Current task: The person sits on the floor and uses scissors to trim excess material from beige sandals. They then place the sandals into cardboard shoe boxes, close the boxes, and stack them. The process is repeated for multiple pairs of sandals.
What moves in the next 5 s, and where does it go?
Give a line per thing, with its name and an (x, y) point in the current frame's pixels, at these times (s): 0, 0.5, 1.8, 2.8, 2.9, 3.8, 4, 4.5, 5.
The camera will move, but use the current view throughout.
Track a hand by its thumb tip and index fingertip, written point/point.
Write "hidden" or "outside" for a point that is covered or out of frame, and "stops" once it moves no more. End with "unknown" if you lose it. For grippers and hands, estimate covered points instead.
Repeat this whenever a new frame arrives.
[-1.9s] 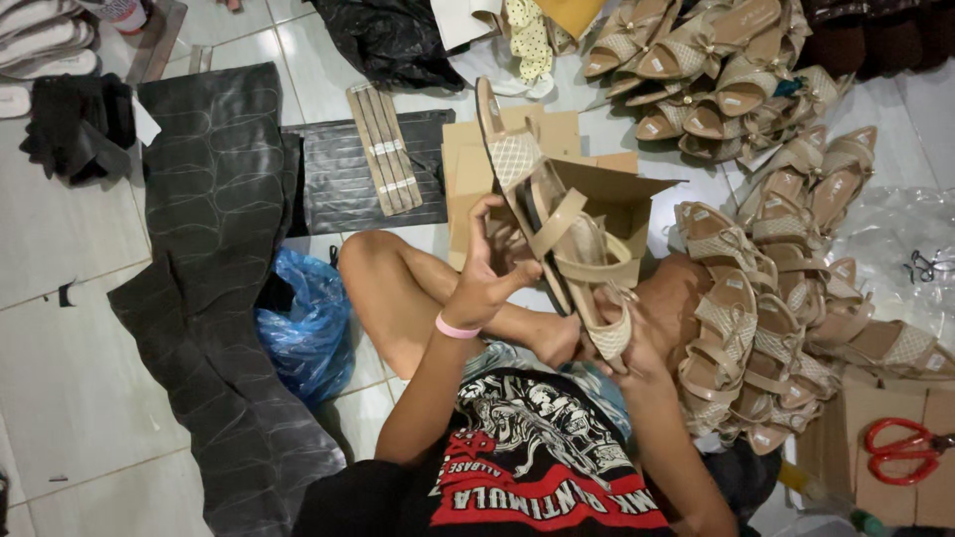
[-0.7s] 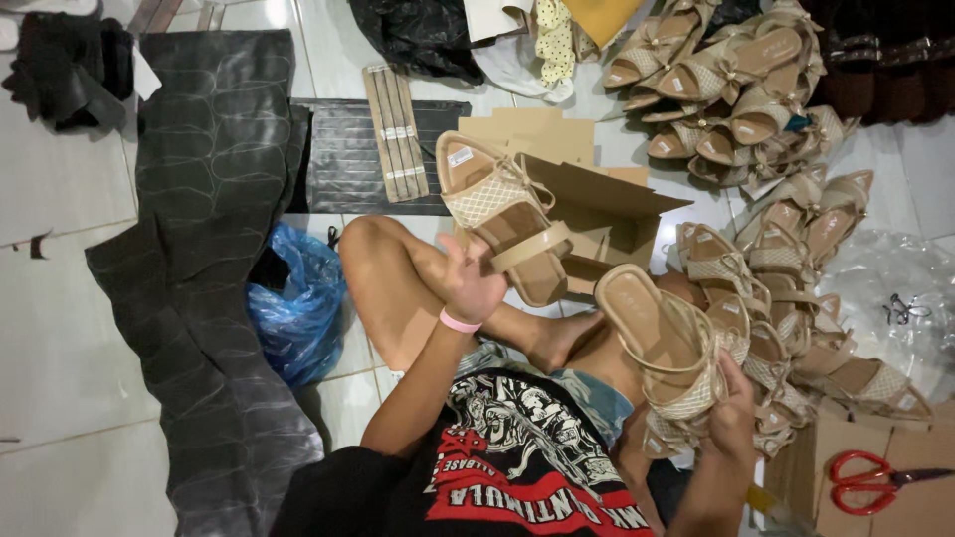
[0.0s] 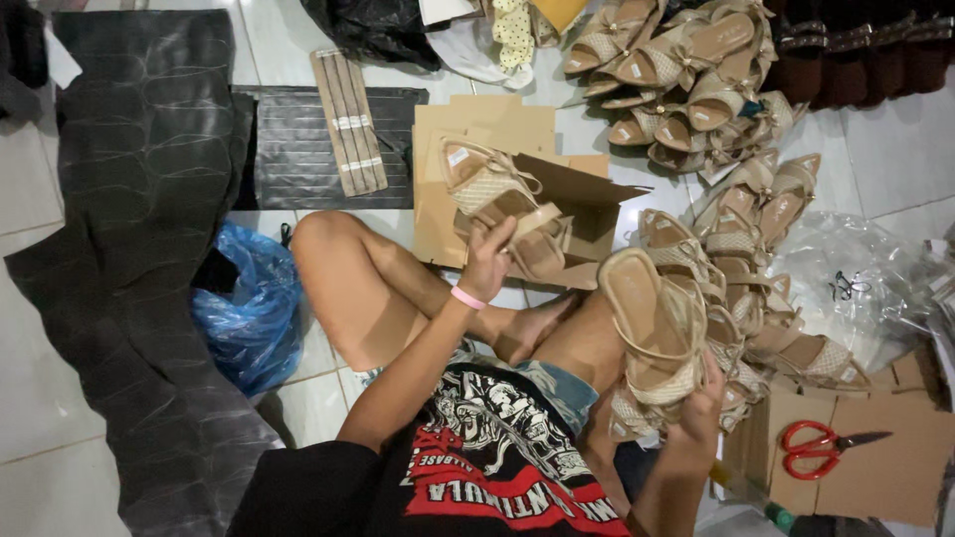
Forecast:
beige woven sandal: (503, 206) (496, 198) (554, 239) hidden hidden hidden hidden hidden hidden
beige woven sandal: (654, 328) (610, 280) (682, 264) (529, 229) (530, 230) (522, 226) stops
brown cardboard shoe box: (575, 221) (575, 221) (575, 221) (575, 221) (575, 221) (531, 229) (542, 223) (543, 226) (537, 240)
left hand: (502, 222)/(509, 204) (509, 194)/(523, 186) (503, 233)/(506, 218) (473, 226)/(492, 190) (473, 228)/(489, 190) (444, 237)/(461, 216) (446, 239)/(460, 199) (456, 253)/(459, 192) (462, 247)/(461, 191)
right hand: (682, 364)/(685, 329) (640, 329)/(660, 292) (693, 318)/(717, 285) (569, 264)/(539, 244) (568, 267)/(544, 239) (581, 282)/(576, 251) (578, 280)/(579, 243) (560, 278)/(575, 237) (558, 259)/(574, 231)

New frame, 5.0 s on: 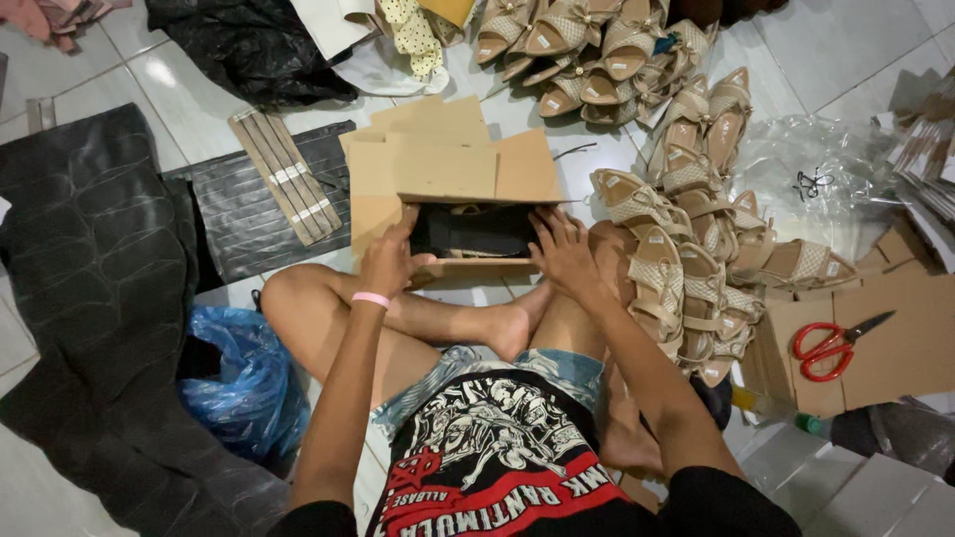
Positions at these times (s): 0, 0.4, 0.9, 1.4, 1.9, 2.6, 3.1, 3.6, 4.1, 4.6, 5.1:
brown cardboard shoe box: (475, 239) (475, 232) (451, 212) (451, 217) (445, 212) (448, 217) (456, 227) (468, 199) (263, 425) (278, 476) (278, 476)
long black leather sheet: (101, 336) (101, 336) (101, 336) (101, 336) (101, 336) (101, 336) (101, 336) outside outside outside outside
blue plastic bag: (242, 380) (242, 380) (242, 380) (242, 380) (242, 380) (242, 380) (242, 380) (242, 344) (79, 405) (103, 400) (103, 400)
left hand: (431, 260)/(413, 206) (431, 245)/(397, 205) (420, 233)/(373, 194) (419, 239)/(377, 202) (413, 245)/(406, 207) (433, 253)/(443, 230) (417, 257)/(416, 239) (297, 370)/(240, 366) (76, 451)/(39, 450) (323, 361)/(318, 351) (630, 223)/(609, 186)
right hand: (526, 243)/(533, 211) (547, 188)/(565, 170) (489, 170)/(526, 116) (422, 173)/(406, 123) (502, 232)/(466, 207) (501, 243)/(471, 218) (505, 242)/(486, 216) (515, 219)/(491, 145) (384, 422)/(341, 357) (545, 276)/(551, 249) (658, 226)/(655, 209)

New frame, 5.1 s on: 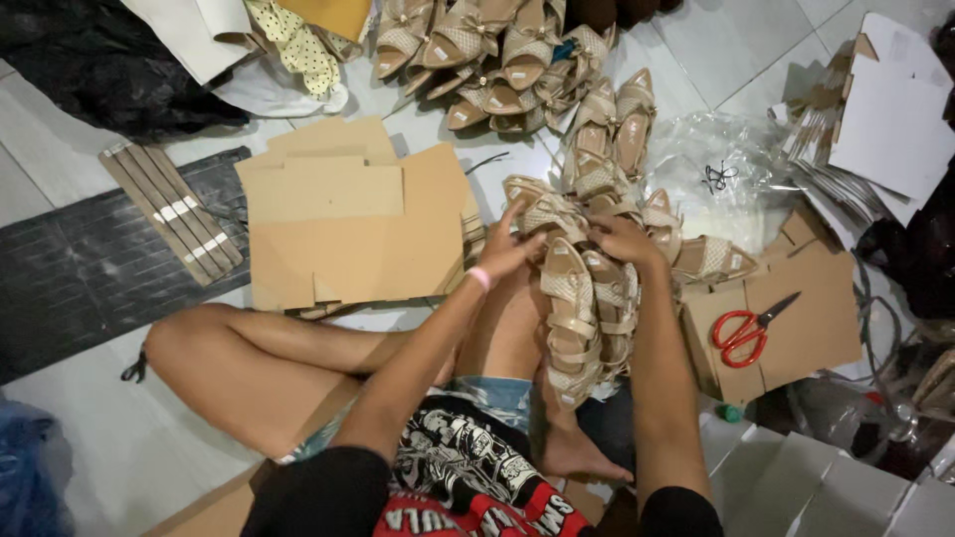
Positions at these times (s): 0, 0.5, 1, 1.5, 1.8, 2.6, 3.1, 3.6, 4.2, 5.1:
beige woven sandal: (552, 210) (530, 203) (429, 212) (379, 248) (344, 277) (359, 293) (357, 304) (342, 308) (354, 305) (351, 302)
beige woven sandal: hidden hidden (495, 222) (506, 298) (495, 304) stops
left hand: (551, 230)/(529, 193) (532, 224)/(514, 200) (426, 217)/(408, 214) (354, 247)/(356, 259) (342, 275)/(347, 284) (354, 268)/(348, 257) (347, 278)/(352, 273) (350, 308)/(347, 283) (350, 310)/(353, 297) (359, 299)/(356, 299)
right hand: (582, 229)/(579, 211) (567, 210)/(568, 192) (495, 173)/(492, 153) (458, 247)/(436, 237) (403, 268)/(399, 253) (388, 276)/(392, 277) (386, 304)/(392, 293) (358, 305)/(358, 296) (374, 290)/(371, 286) (375, 301)/(377, 298)

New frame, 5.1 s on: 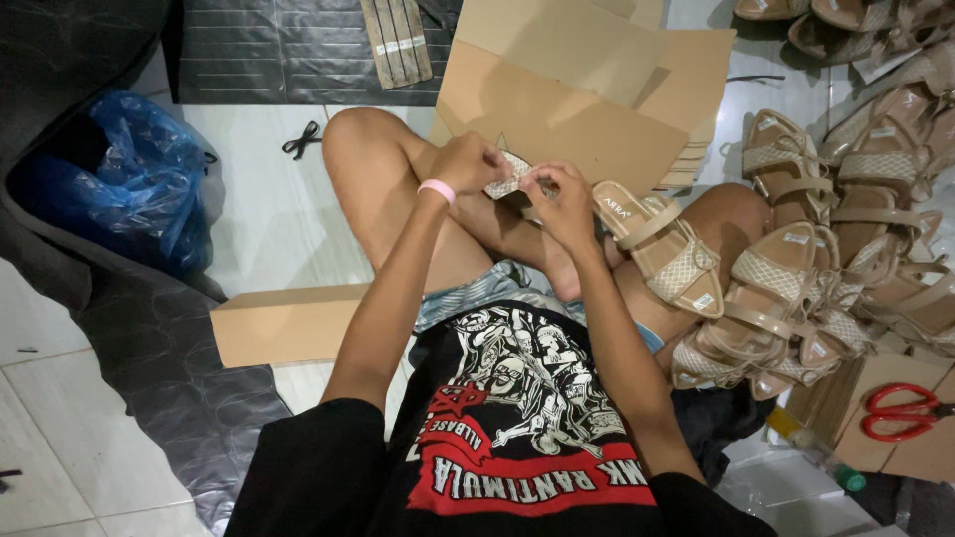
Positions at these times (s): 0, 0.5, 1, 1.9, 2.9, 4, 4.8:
left hand: (507, 172)/(503, 170) (497, 167)/(497, 161) (504, 174)/(503, 163) (506, 167)/(503, 161) (508, 155)/(511, 147) (502, 176)/(504, 161) (497, 170)/(492, 164)
right hand: (527, 183)/(529, 181) (529, 178)/(535, 171) (519, 174)/(522, 158) (519, 159)/(517, 157) (544, 172)/(545, 175) (551, 178)/(556, 172) (542, 175)/(548, 173)

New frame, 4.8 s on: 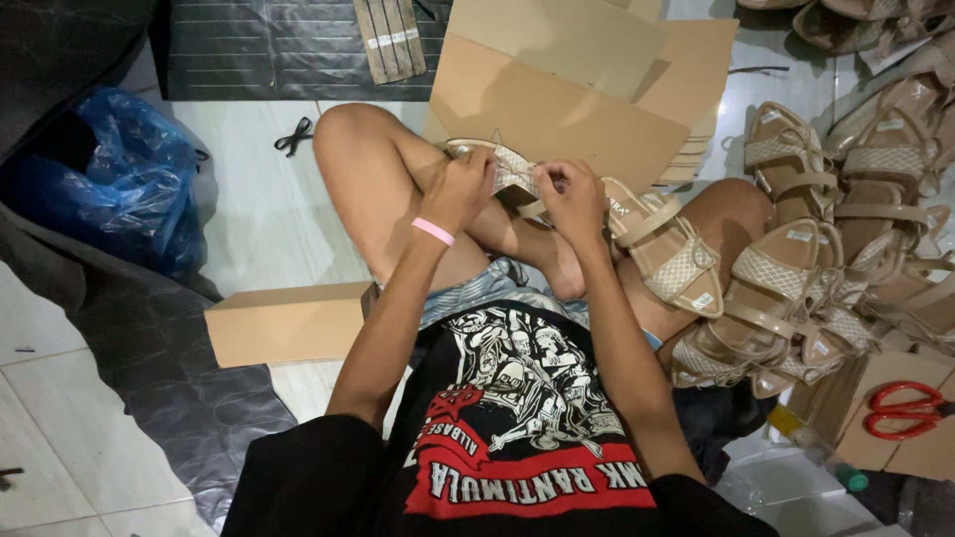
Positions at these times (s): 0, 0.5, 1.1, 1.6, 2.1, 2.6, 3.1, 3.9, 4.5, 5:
left hand: (494, 165)/(489, 160) (504, 149)/(503, 144) (514, 157)/(503, 155) (501, 159)/(491, 159) (499, 155)/(496, 158) (494, 162)/(498, 153) (489, 170)/(493, 157) (494, 172)/(491, 163) (477, 163)/(478, 152) (492, 165)/(494, 156)
right hand: (540, 171)/(547, 168) (527, 179)/(533, 173) (520, 176)/(528, 173) (515, 185)/(527, 184) (517, 188)/(533, 186) (553, 179)/(549, 178) (544, 172)/(548, 170) (514, 170)/(520, 164) (555, 166)/(556, 161) (536, 174)/(540, 165)

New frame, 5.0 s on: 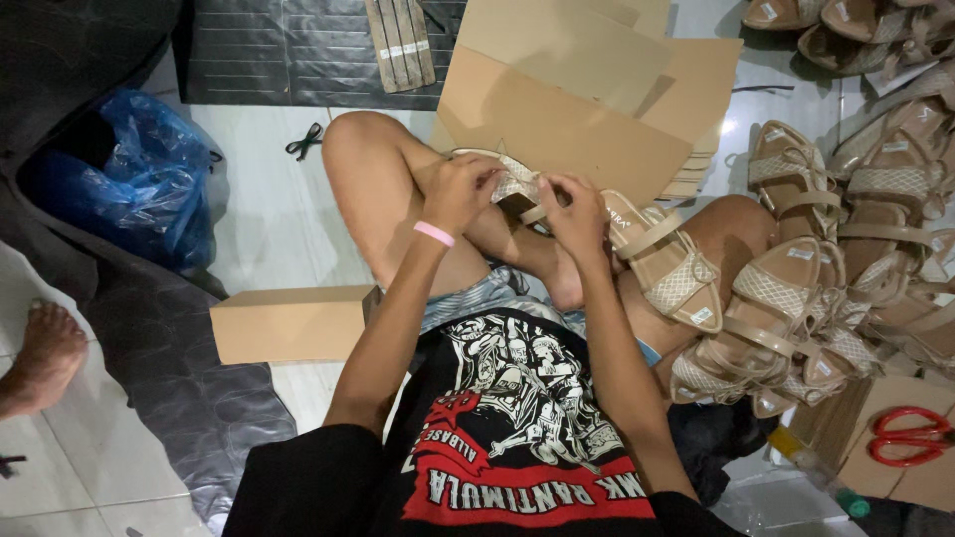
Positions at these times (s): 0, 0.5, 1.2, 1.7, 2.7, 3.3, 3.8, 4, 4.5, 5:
beige woven sandal: (513, 182) (506, 177) (507, 178) (517, 184) (678, 194) (838, 277) (826, 301) (797, 377) (745, 419) (717, 420)
beige woven sandal: (664, 263) (664, 263) (664, 263) (664, 263) (664, 263) (638, 256) (655, 340) (671, 376) (663, 449) (647, 457)
flat cardboard shoe box blank: (563, 118) (563, 118) (563, 118) (563, 118) (563, 118) (563, 118) (563, 118) (563, 118) (563, 118) (545, 129)
left hand: (498, 175)/(500, 166) (485, 184)/(495, 172) (488, 173)/(491, 159) (499, 178)/(493, 148) (524, 143)/(520, 116) (603, 264)/(591, 248) (624, 325)/(635, 317) (655, 357)/(661, 348) (561, 251)/(597, 243) (439, 141)/(474, 149)
right hand: (541, 185)/(545, 177) (517, 182)/(523, 173) (534, 186)/(539, 167) (552, 189)/(556, 177) (674, 279)/(695, 256) (792, 318)/(805, 312) (765, 336)/(784, 321) (754, 386)/(766, 369) (707, 439)/(735, 427) (689, 441)/(728, 440)

